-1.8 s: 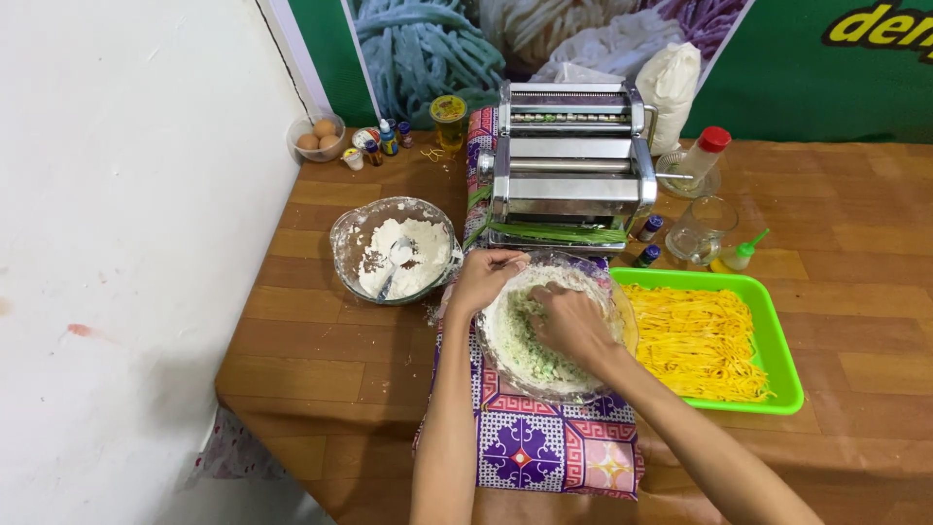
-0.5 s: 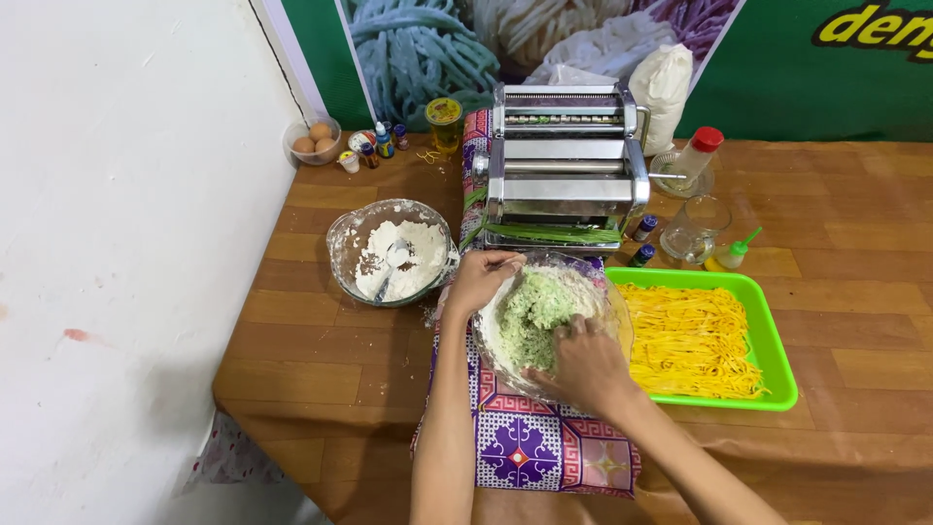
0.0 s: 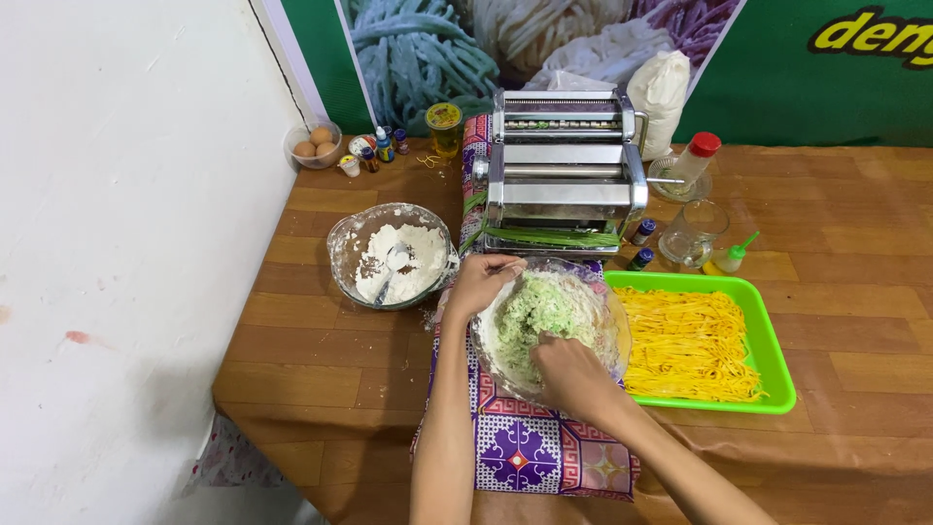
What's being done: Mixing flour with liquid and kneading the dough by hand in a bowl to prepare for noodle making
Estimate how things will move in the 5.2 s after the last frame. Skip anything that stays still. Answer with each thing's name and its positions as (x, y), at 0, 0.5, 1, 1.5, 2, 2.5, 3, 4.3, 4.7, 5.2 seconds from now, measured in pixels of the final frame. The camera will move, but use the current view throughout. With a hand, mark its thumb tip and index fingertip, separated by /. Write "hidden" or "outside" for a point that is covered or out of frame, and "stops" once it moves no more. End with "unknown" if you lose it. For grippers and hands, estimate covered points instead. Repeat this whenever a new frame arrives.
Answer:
right hand: (546, 384)/(550, 376) (545, 311)/(538, 307) (541, 305)/(534, 283) (556, 313)/(538, 278) (521, 294)/(534, 277) (514, 327)/(509, 298) (514, 316)/(519, 314) (511, 365)/(512, 363) (559, 364)/(524, 316) (523, 323)/(521, 314)

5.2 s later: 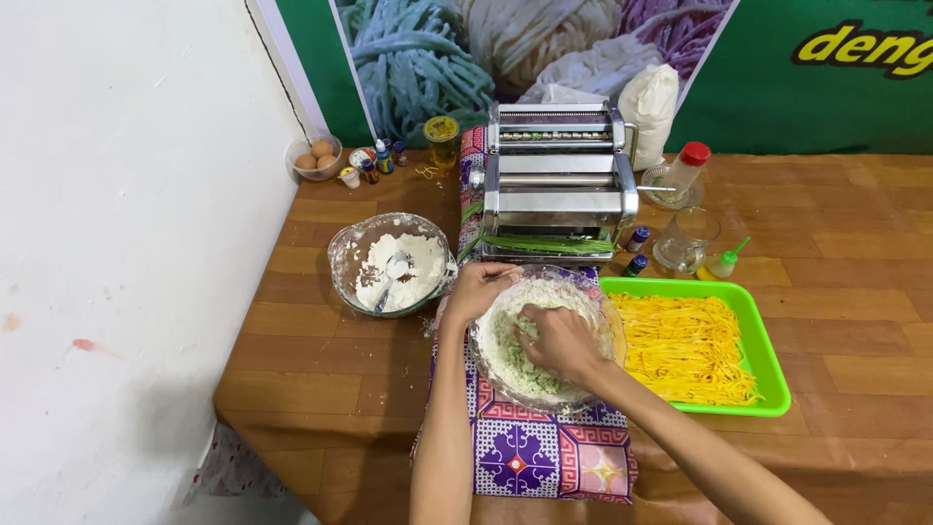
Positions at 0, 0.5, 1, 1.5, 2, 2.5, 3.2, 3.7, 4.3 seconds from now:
pale green dough: (529, 341) (526, 335) (523, 337) (533, 338) (531, 338) (528, 337) (534, 339) (523, 341) (535, 315)
left hand: (517, 278)/(520, 268) (517, 279)/(522, 269) (519, 279)/(522, 269) (519, 279)/(521, 270) (516, 281)/(521, 271) (518, 280)/(520, 270) (519, 279)/(522, 270) (517, 277)/(519, 268) (500, 257)/(512, 254)
right hand: (520, 329)/(519, 321) (522, 292)/(522, 298) (508, 353)/(512, 313) (505, 352)/(499, 330) (502, 312)/(508, 318) (526, 307)/(526, 313) (504, 373)/(511, 351) (506, 325)/(510, 335) (558, 279)/(542, 292)

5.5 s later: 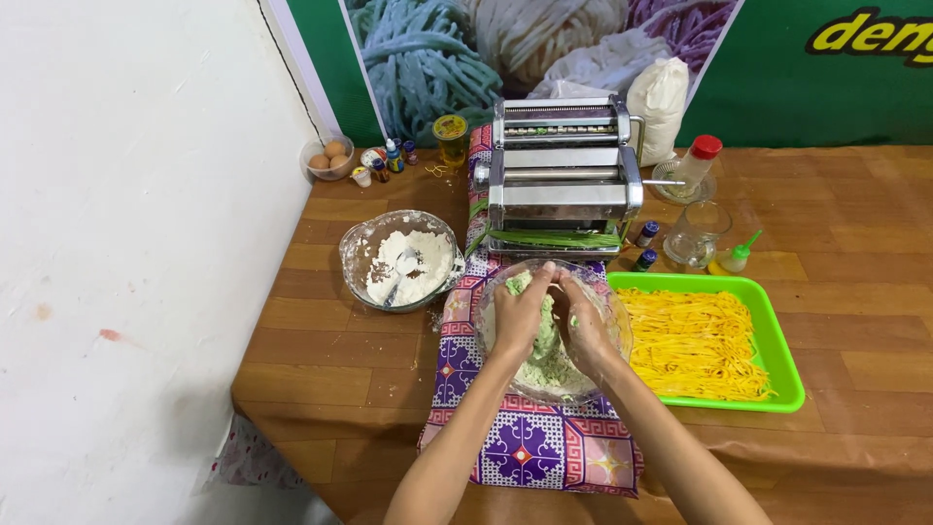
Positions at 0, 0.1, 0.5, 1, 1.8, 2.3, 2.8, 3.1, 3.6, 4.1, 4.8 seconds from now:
pale green dough: (542, 316) (542, 314) (549, 304) (561, 322) (555, 312) (546, 313) (544, 315) (541, 317) (538, 320) (515, 305) (511, 303)
left hand: (547, 265)/(503, 285) (542, 262)/(507, 281) (521, 260)/(541, 296) (570, 291)/(576, 251) (549, 288)/(551, 260) (544, 281)/(547, 275) (539, 271)/(562, 283) (541, 279)/(557, 303) (530, 284)/(525, 312) (500, 269)/(523, 271) (497, 268)/(521, 281)
right hand: (568, 276)/(543, 276) (568, 277)/(541, 278) (574, 266)/(541, 280) (567, 265)/(550, 274) (569, 277)/(563, 280) (562, 283)/(548, 292) (555, 284)/(542, 265) (557, 285)/(549, 253) (558, 319)/(542, 303) (527, 370)/(521, 366) (570, 339)/(560, 316)

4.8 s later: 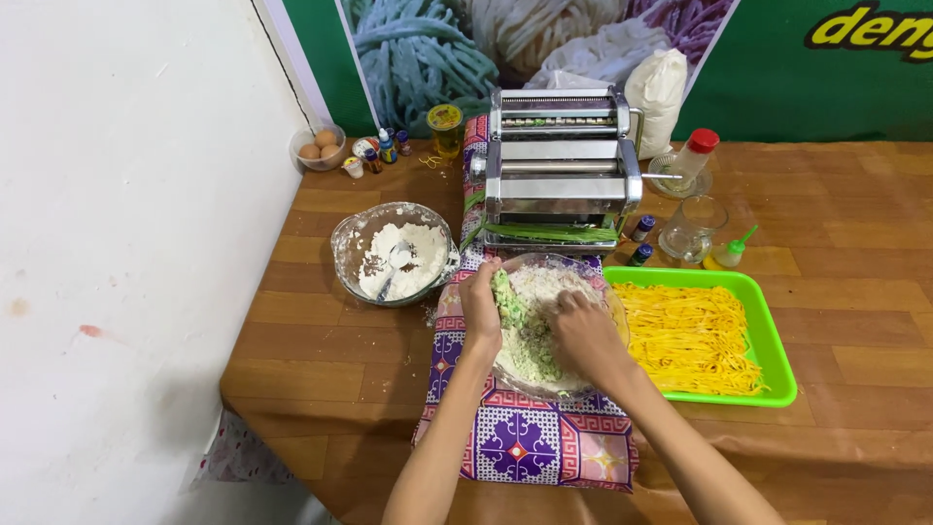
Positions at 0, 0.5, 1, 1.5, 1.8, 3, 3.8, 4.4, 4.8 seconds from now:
pale green dough: (506, 298) (508, 300) (527, 273) (526, 279) (534, 277) (531, 287) (538, 307) (534, 309) (531, 300)
left hand: (492, 262)/(517, 275) (491, 267)/(516, 270) (538, 274)/(535, 268) (529, 272)/(533, 273) (527, 276)/(536, 276) (534, 281)/(541, 283) (513, 295)/(533, 284) (527, 282)/(526, 311) (515, 274)/(539, 290)
right hand: (565, 334)/(555, 311) (516, 368)/(522, 339) (545, 384)/(512, 363) (542, 367)/(523, 361) (565, 327)/(552, 317) (554, 300)/(542, 255) (528, 291)/(529, 281) (553, 260)/(548, 300) (547, 259)/(541, 284)

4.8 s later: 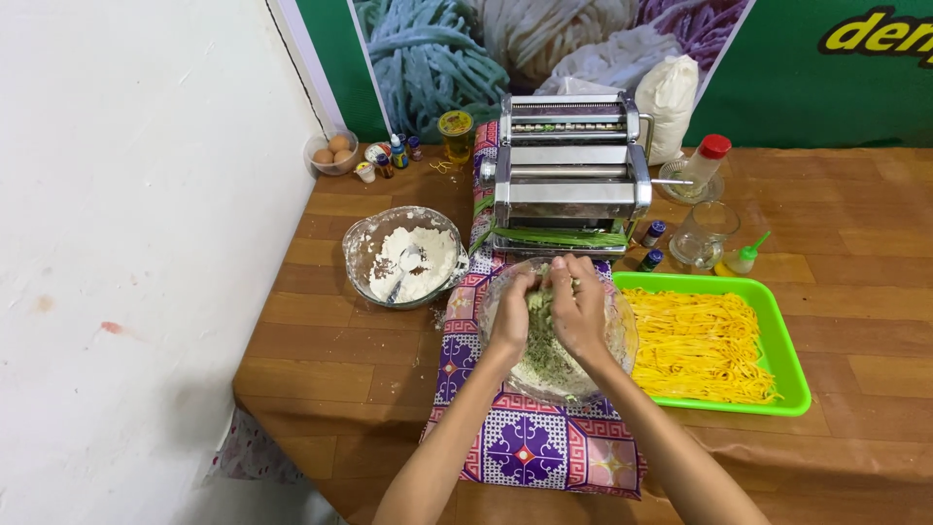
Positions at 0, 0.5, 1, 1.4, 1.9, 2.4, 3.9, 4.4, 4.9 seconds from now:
pale green dough: (541, 302) (543, 305) (525, 301) (519, 297) (518, 295) (520, 295) (538, 306) (536, 297) (541, 303)
left hand: (525, 276)/(549, 292) (560, 295)/(562, 302) (534, 281)/(499, 282) (500, 267)/(496, 258) (502, 263)/(499, 257) (505, 260)/(505, 255) (519, 262)/(526, 266) (532, 274)/(519, 287) (541, 291)/(535, 289)
right hand: (557, 261)/(551, 286) (574, 273)/(556, 269) (567, 345)/(561, 342) (527, 347)/(530, 345) (536, 370)/(518, 352) (549, 390)/(529, 366) (548, 281)/(538, 273) (544, 291)/(535, 267) (550, 245)/(546, 234)

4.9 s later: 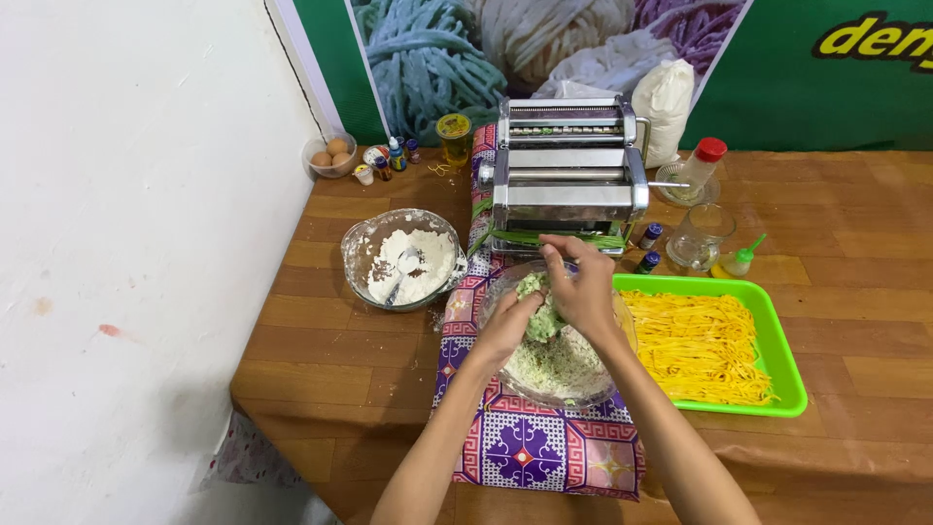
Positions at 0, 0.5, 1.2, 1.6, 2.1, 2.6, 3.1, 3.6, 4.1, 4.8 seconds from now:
left hand: (539, 294)/(533, 292) (555, 296)/(547, 279) (530, 287)/(548, 284) (536, 299)/(553, 297) (539, 298)/(556, 301) (541, 290)/(550, 278) (533, 284)/(550, 282) (517, 289)/(539, 286) (535, 274)/(542, 282) (538, 282)/(542, 286)
right hand: (549, 248)/(545, 237) (556, 255)/(541, 248) (518, 306)/(517, 280) (540, 278)/(540, 300) (556, 265)/(554, 307) (561, 260)/(524, 276) (541, 277)/(520, 266) (527, 286)/(528, 289) (548, 262)/(541, 299) (576, 257)/(582, 233)

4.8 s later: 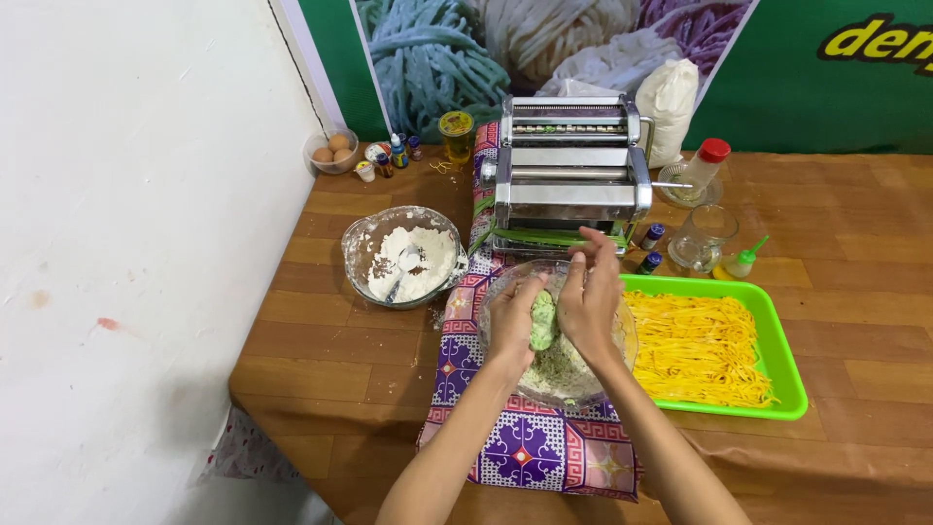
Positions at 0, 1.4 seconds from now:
pale green dough: (541, 319) (520, 311)
left hand: (539, 280)/(543, 284) (498, 270)/(529, 272)
right hand: (577, 255)/(583, 230) (503, 299)/(503, 282)

